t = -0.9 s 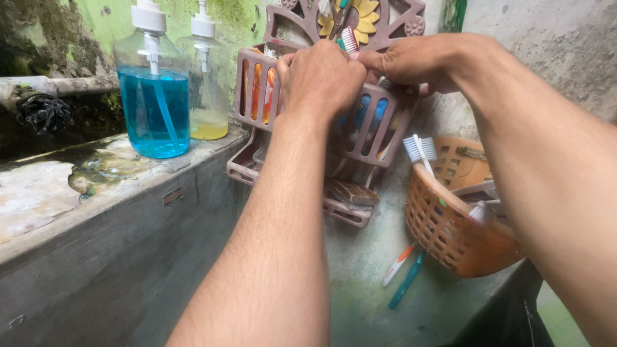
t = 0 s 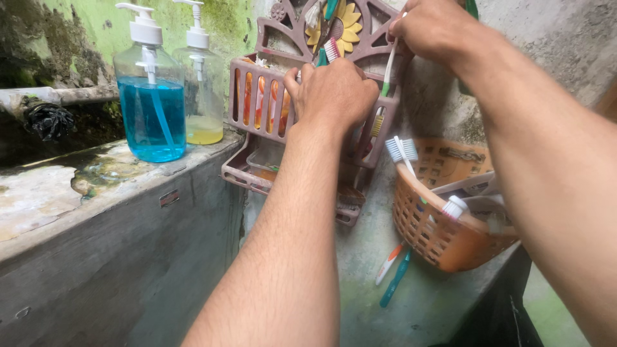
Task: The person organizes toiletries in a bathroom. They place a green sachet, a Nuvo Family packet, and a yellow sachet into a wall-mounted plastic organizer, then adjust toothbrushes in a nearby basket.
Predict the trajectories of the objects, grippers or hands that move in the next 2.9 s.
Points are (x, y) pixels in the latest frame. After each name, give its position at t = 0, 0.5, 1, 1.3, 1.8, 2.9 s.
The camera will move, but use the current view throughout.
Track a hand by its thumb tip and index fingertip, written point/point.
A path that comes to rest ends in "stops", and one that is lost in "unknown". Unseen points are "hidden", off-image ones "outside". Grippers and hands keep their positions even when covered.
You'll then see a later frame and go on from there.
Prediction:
green and white toothbrush with yellow bristles: (387, 81) (382, 108) (387, 120) stops
red toothbrush with pink and white bristles: (333, 52) (333, 47) (342, 45) (347, 43) (394, 54) (391, 79)
left hand: (363, 87)/(363, 89) (349, 76)/(354, 70) (353, 71)/(341, 55) (359, 66)/(322, 36) (362, 69)/(352, 69) (340, 83)/(333, 69)
right hand: (396, 27)/(396, 39) (386, 67)/(386, 58) (354, 63)/(363, 50) (354, 69)/(351, 46) (388, 60)/(383, 40) (392, 50)/(367, 41)

